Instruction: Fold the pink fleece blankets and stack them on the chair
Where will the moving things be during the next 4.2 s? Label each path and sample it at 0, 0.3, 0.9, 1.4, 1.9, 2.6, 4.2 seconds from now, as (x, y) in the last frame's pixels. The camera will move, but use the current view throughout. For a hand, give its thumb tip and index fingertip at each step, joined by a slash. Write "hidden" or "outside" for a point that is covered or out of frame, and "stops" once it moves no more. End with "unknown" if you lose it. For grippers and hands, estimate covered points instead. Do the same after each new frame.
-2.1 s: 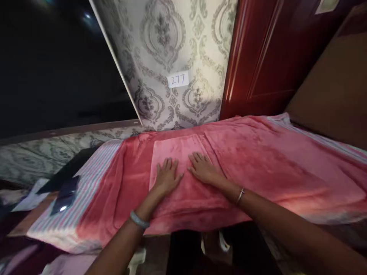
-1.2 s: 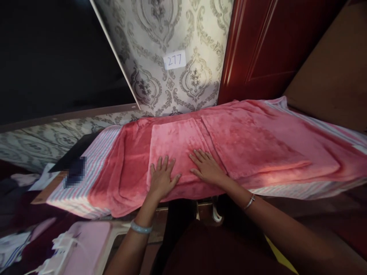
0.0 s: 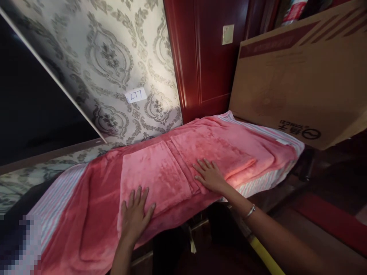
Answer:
left hand: (150, 204)/(147, 189) (151, 201)/(149, 187) (169, 207)/(169, 188) (157, 213)/(157, 195) (147, 207)/(140, 194) (143, 176)/(136, 170) unknown
right hand: (195, 176)/(193, 165) (195, 175)/(192, 165) (185, 197)/(173, 188) (181, 201)/(175, 191) (165, 188)/(168, 172) (160, 168)/(163, 158) (162, 176)/(164, 163)

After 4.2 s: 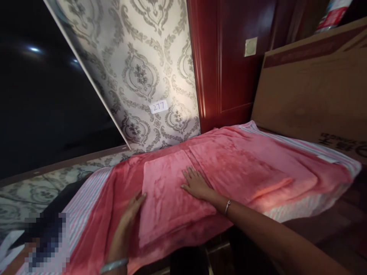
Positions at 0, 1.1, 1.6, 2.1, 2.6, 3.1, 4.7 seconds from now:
light pink fleece blanket: hidden (207, 181) (229, 168) (234, 165) (232, 163) (216, 166) (176, 205)
right hand: (181, 186)/(183, 172) (180, 157)/(175, 159) (251, 143)/(246, 147) (244, 145)/(241, 142) (252, 152)/(250, 150) (240, 164)/(238, 166) (236, 203)/(230, 205)

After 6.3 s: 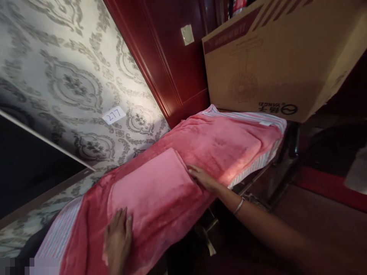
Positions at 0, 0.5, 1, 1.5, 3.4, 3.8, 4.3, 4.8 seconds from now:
light pink fleece blanket: (152, 199) (149, 202) (145, 202) (149, 198) (162, 194) (169, 192) (170, 194) (168, 195)
left hand: (129, 217)/(127, 208) (178, 197)/(180, 180) (161, 183)/(161, 178) (167, 185)/(165, 174) unknown
right hand: (187, 170)/(183, 165) (187, 171)/(183, 167) (175, 156)/(171, 152) (172, 151)/(172, 156) (184, 179)/(184, 170) (192, 169)/(191, 161) (162, 219)/(149, 203) (141, 205)/(143, 203)

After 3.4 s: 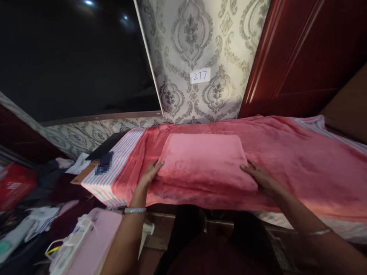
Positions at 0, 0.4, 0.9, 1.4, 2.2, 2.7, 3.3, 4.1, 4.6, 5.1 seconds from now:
light pink fleece blanket: (205, 162) (216, 164) stops
right hand: (241, 165)/(240, 157) (257, 162)/(255, 155) (209, 178)/(203, 160) (198, 157)/(195, 157) (213, 147)/(210, 149) (213, 142)/(204, 145) (213, 142)/(203, 141) (206, 146)/(202, 149) (206, 147)/(201, 151) (204, 150)/(200, 152)

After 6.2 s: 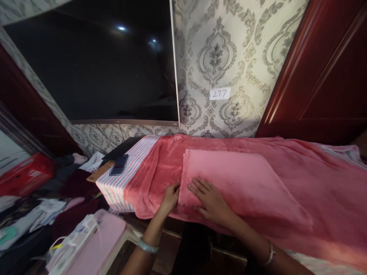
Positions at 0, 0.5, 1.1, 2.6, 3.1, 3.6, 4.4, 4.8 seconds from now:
light pink fleece blanket: (235, 183) (235, 183) (235, 183) (225, 181) (228, 186) (231, 170) (227, 169) (227, 169)
left hand: (181, 188)/(186, 187) (200, 158)/(195, 147) (200, 159)/(192, 152) (198, 156)/(189, 150) unknown
right hand: (195, 205)/(188, 186) (248, 172)/(245, 160) (243, 162)/(243, 155) (252, 161)/(255, 155) (264, 169)/(259, 164) (269, 163)/(268, 156) (284, 196)/(261, 177) (263, 177)/(254, 165)

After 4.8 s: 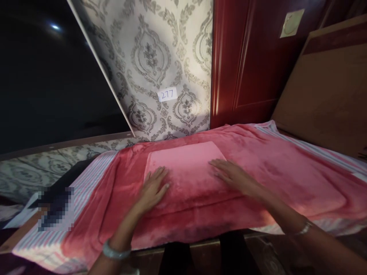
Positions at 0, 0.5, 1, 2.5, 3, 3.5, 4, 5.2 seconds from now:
left hand: (166, 185)/(169, 171) (179, 158)/(175, 152) (180, 159)/(175, 152) (163, 155)/(160, 153) (164, 153)/(158, 149) (197, 204)/(198, 184) (200, 206)/(198, 185) (187, 211)/(180, 194)
right hand: (214, 174)/(207, 164) (189, 155)/(189, 149) (189, 155)/(189, 149) (198, 147)/(197, 146) (198, 146)/(198, 142) (180, 167)/(175, 160) (180, 154)/(179, 149) (157, 163)/(155, 156)

